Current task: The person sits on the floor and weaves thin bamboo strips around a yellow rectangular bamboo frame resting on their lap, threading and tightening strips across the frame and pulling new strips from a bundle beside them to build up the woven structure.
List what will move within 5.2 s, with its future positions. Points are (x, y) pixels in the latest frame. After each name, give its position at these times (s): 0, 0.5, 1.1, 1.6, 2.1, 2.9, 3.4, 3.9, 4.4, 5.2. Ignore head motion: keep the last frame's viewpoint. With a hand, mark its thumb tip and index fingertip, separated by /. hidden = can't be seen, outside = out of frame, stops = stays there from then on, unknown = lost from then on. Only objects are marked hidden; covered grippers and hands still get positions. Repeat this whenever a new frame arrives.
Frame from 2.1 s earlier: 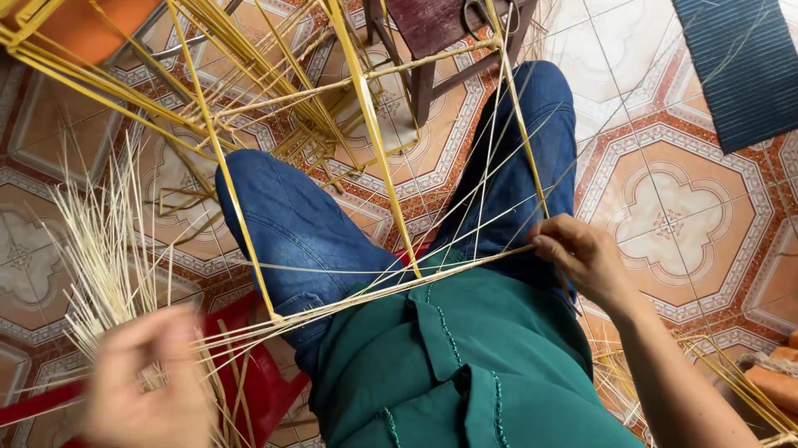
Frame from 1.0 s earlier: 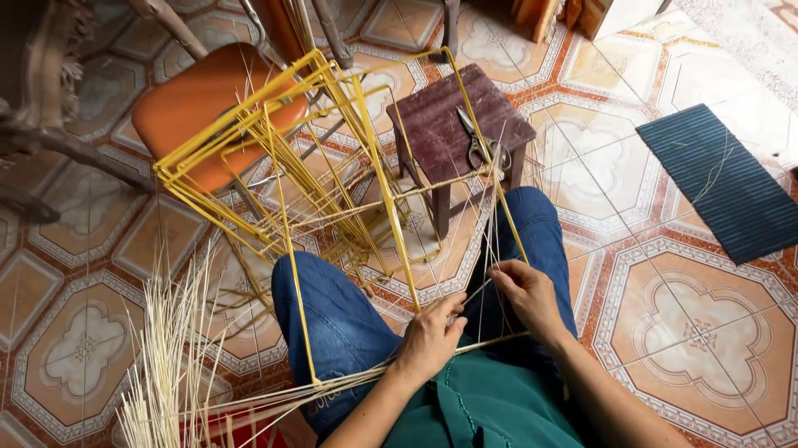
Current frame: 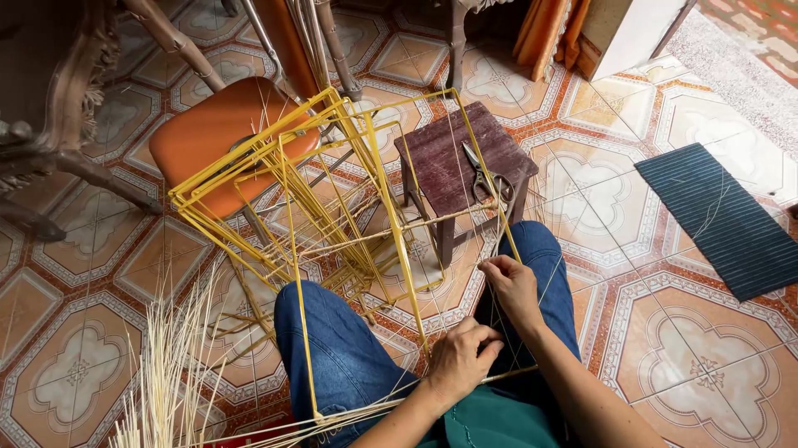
yellow rectangular frame: (397, 229) (402, 214) (399, 210) (402, 205) (398, 218) (396, 210) (401, 217) stops
small bunch of thin pale bamboo strips: (491, 296) (504, 314) (495, 314) (499, 305) (505, 307) (486, 319) (500, 311) (501, 317) stops
left hand: (501, 344)/(496, 340) (518, 337)/(519, 332) (504, 346)/(507, 345) (513, 339)/(517, 336) (512, 330)/(516, 331) (475, 369)/(470, 356) (490, 353)/(487, 353) (491, 339)/(488, 326) (488, 312)/(476, 280) (469, 297)/(461, 266)
right hand: (487, 262)/(484, 266) (543, 289)/(533, 282) (550, 330)/(538, 333) (565, 324)/(552, 327) (546, 331)/(534, 328) (533, 334)/(529, 327) (527, 333)/(530, 300) (524, 339)/(530, 302) (525, 335)/(522, 321) (522, 330)/(520, 314)

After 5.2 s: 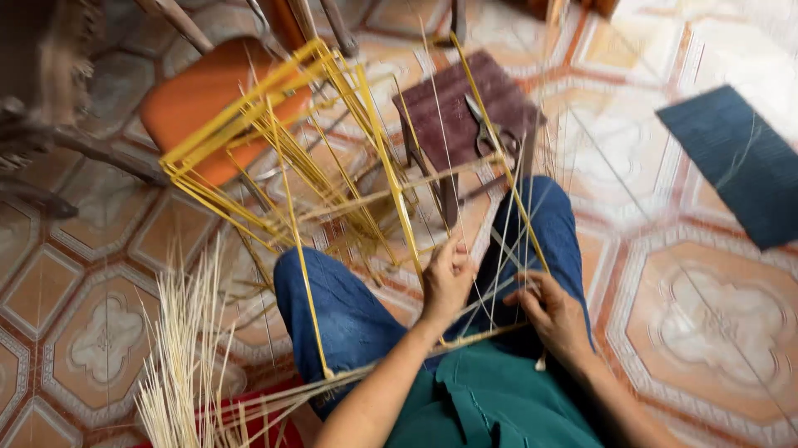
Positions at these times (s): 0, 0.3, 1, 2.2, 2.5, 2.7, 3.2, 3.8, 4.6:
left hand: (468, 261)/(459, 231) (474, 275)/(484, 271) (471, 279)/(479, 277) (464, 277)/(466, 262) (462, 288)/(468, 268) (471, 289)/(472, 265) (478, 284)/(481, 269) (480, 283)/(482, 265) (479, 279)/(479, 259)
right hand: (522, 291)/(520, 275) (526, 293)/(519, 287) (538, 319)/(529, 315) (531, 305)/(533, 323) (540, 292)/(545, 308) (551, 295)/(559, 311) (545, 303)/(550, 319) (544, 303)/(544, 318) (545, 296)/(535, 316)

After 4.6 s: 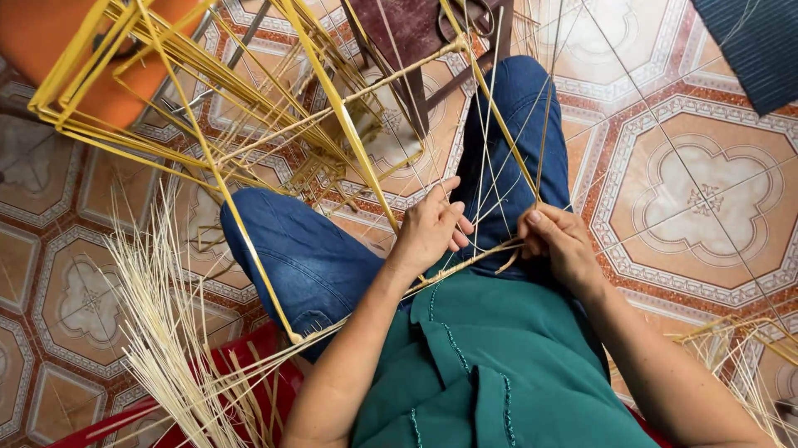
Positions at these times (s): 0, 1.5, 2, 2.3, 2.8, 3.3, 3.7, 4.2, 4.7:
yellow rectangular frame: (338, 105) (336, 106) (335, 107) (332, 107) (333, 103) (335, 101) (332, 107) (348, 117) (339, 109)
small bunch of thin pale bamboo strips: (491, 205) (480, 211) (489, 195) (483, 203) (488, 198) (470, 210) (460, 221) (463, 220) (464, 205)
left hand: (459, 203)/(457, 178) (465, 186)/(473, 188) (485, 200)/(494, 202) (469, 190)/(479, 201) (442, 231)/(439, 213) (426, 270)/(425, 271) (437, 251)/(443, 243) (444, 227)/(427, 218) (446, 216)/(439, 208)
right hand: (533, 212)/(522, 234) (504, 208)/(500, 193) (492, 220)/(484, 209) (476, 246)/(481, 219) (493, 225)/(500, 219) (480, 232)/(483, 216) (483, 237)/(479, 209) (477, 214)/(475, 199) (474, 208)/(471, 201)

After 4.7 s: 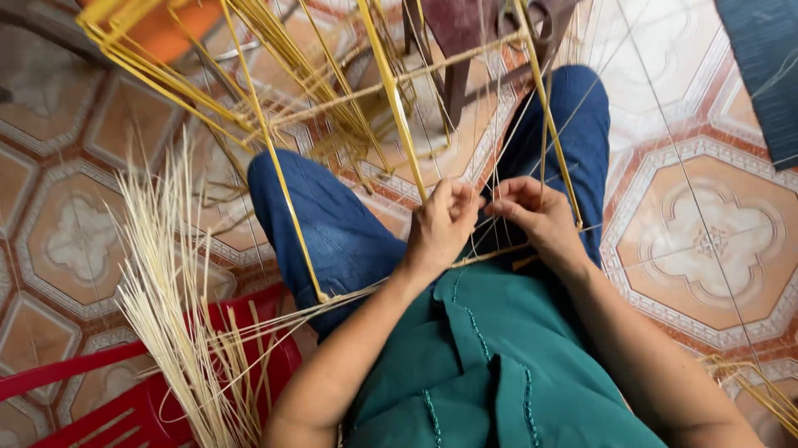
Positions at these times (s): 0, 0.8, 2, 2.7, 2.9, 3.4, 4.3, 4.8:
yellow rectangular frame: (389, 82) (390, 76) (405, 88) (401, 84) (397, 81) (390, 79) (402, 74) (399, 81)
small bunch of thin pale bamboo strips: (491, 199) (501, 208) (451, 220) (457, 194) (460, 197) (434, 196) (466, 182) (436, 191)
left hand: (473, 205)/(467, 197) (455, 226)/(453, 217) (439, 260)/(446, 252) (448, 250)/(448, 247) (454, 241)/(454, 235) (449, 208)/(450, 208) (339, 249)/(325, 236) (397, 291)/(396, 278)
right hand: (499, 204)/(497, 197) (499, 229)/(499, 228) (476, 245)/(471, 230) (476, 212)/(473, 215) (472, 215)/(470, 210) (453, 259)/(468, 236) (471, 225)/(464, 227) (471, 236)/(456, 241)

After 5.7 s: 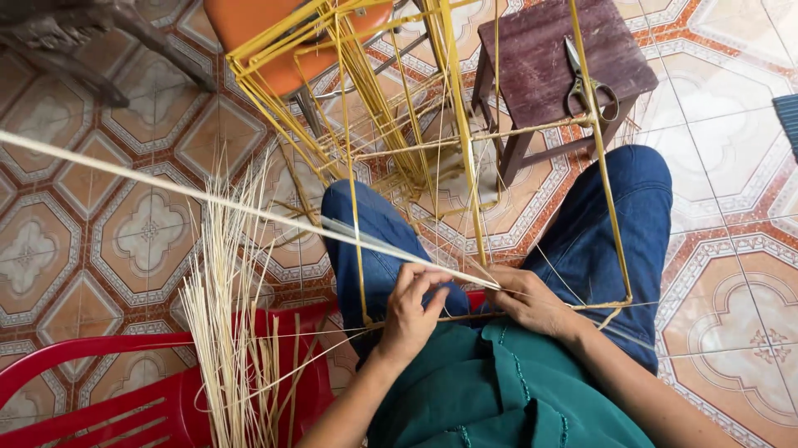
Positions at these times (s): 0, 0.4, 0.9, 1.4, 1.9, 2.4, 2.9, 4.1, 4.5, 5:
small bunch of thin pale bamboo strips: (449, 271) (460, 239) (460, 234) (469, 226) (467, 226) (460, 238) (451, 246) (455, 258) (457, 264) (457, 266)
left hand: (446, 290)/(444, 277) (443, 301)/(432, 302) (438, 307)/(435, 298) (452, 278)/(442, 284) (435, 272)/(439, 285) (413, 267)/(418, 286) (418, 238)/(426, 253) (343, 243)/(359, 244) (422, 184)/(435, 193) (439, 192)/(446, 204)
right hand: (498, 296)/(468, 273) (500, 285)/(482, 275) (493, 278)/(467, 256) (490, 275)/(467, 255) (486, 269)/(485, 258) (484, 282)/(482, 281) (484, 290)/(481, 286) (482, 287)/(468, 279) (481, 294)/(470, 290) (482, 300)/(469, 296)

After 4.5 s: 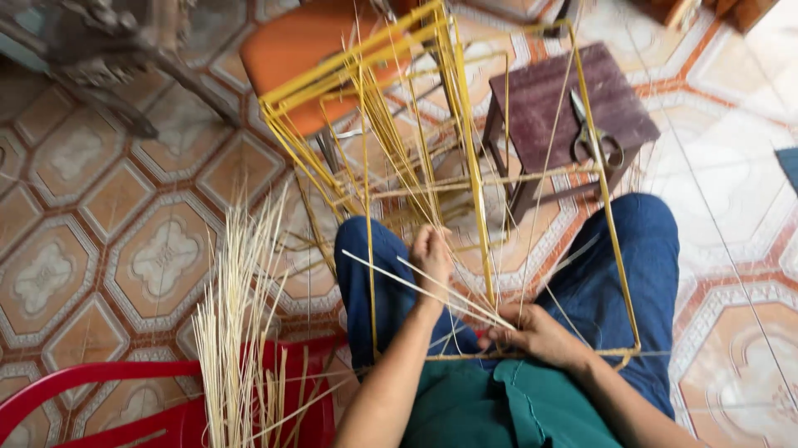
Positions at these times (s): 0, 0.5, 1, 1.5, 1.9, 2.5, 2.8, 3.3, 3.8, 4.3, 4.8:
small bunch of thin pale bamboo strips: (468, 304) (467, 306) (469, 306) (451, 293) (452, 293) (461, 274) (449, 296) (460, 268) stops
left hand: (436, 225)/(447, 234) (451, 233)/(458, 245) (452, 230)/(460, 243) (474, 211)/(487, 222) (486, 217)/(496, 215) (477, 341)/(454, 335) (467, 335)/(462, 313) (408, 354)/(405, 351) (391, 341)/(399, 351) (427, 323)/(422, 331) (429, 330)/(421, 336)
right hand: (491, 335)/(481, 331) (492, 341)/(479, 337) (494, 337)/(479, 333) (476, 320)/(470, 320) (467, 309)/(467, 312) (470, 305)/(468, 309) (463, 327)/(455, 322) (472, 305)/(464, 317) (473, 305)/(464, 316) (473, 306)/(465, 319) (476, 307)/(469, 322)

